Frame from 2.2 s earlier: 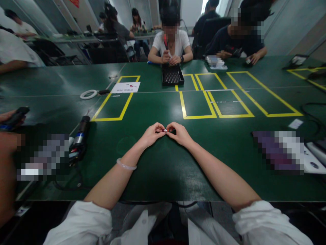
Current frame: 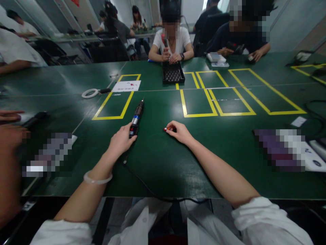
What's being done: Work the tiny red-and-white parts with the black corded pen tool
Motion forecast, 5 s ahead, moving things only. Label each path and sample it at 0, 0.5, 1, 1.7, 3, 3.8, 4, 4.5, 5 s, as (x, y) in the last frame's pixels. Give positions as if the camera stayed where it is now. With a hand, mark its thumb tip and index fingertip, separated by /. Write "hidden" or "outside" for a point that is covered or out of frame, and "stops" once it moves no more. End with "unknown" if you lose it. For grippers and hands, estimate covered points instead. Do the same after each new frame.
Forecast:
black corded pen tool with blue band: (137, 119) (167, 116) (169, 117) (169, 118) (153, 119) (98, 126) (95, 125) (93, 124) (91, 123)
tiny red-and-white part: (167, 129) (169, 127) (165, 129) (166, 129) (147, 133) (98, 139) (93, 138) (92, 136) (88, 135)
left hand: (136, 135)/(132, 123) (161, 132)/(162, 119) (162, 134)/(164, 121) (166, 132)/(164, 122) (150, 134)/(148, 121) (100, 137)/(93, 130) (96, 137)/(90, 129) (96, 136)/(87, 129) (93, 135)/(86, 135)

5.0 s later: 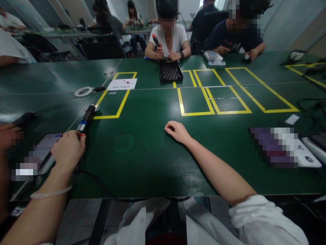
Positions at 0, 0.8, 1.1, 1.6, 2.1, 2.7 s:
tiny red-and-white part: (81, 135) (109, 121) (163, 120) (164, 126) stops
left hand: (87, 136)/(79, 136) (108, 123)/(107, 120) (163, 121)/(163, 120) (163, 122)/(163, 125) (164, 124)/(165, 127) (165, 128)/(164, 125)

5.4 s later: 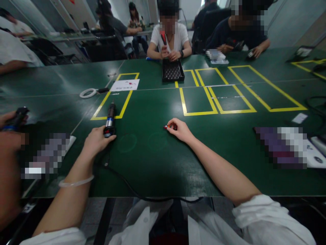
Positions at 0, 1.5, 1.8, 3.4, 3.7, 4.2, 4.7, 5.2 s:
black corded pen tool with blue band: (110, 120) (168, 118) (169, 117) hidden (93, 125) stops
tiny red-and-white part: (167, 127) (166, 128) (167, 127) hidden (93, 139) (87, 137) (156, 125) (166, 127)
left hand: (116, 135)/(109, 129) (165, 133)/(167, 120) (168, 131)/(167, 119) unknown

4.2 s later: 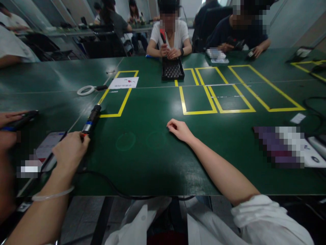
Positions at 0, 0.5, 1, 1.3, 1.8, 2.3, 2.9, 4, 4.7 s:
tiny red-and-white part: (85, 135) (155, 124) (165, 126) stops
left hand: (90, 135)/(84, 137) (154, 124)/(155, 123) (165, 127)/(163, 123) (163, 124)/(164, 123) (165, 128)/(165, 126) (165, 128)/(164, 125) (164, 127)/(164, 124) (164, 128)/(163, 125) (123, 126)/(119, 119)

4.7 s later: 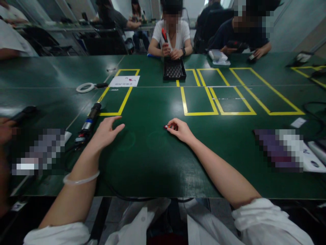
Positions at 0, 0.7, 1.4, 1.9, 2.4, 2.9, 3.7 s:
black corded pen tool with blue band: (89, 122) (93, 122) (158, 114) (171, 116) (171, 116) (172, 115) (166, 116)
tiny red-and-white part: (167, 127) (166, 127) (167, 127) (167, 128) (166, 128) (165, 128) (158, 128)
left hand: (123, 125)/(120, 118) (100, 134)/(91, 129) (156, 131)/(154, 118) (164, 133)/(166, 118) (164, 133)/(166, 118) (169, 131)/(166, 120) (161, 130)/(158, 121)

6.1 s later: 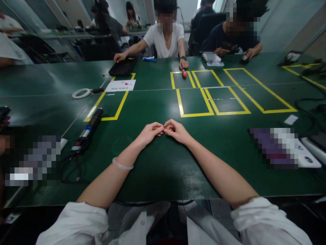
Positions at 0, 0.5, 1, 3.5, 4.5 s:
black corded pen tool with blue band: (88, 129) (88, 129) (88, 129) (94, 126) (165, 119)
left hand: (165, 128)/(164, 129) (164, 130)/(163, 129) (164, 130)/(162, 128) (99, 142)/(90, 138) (160, 134)/(160, 121)

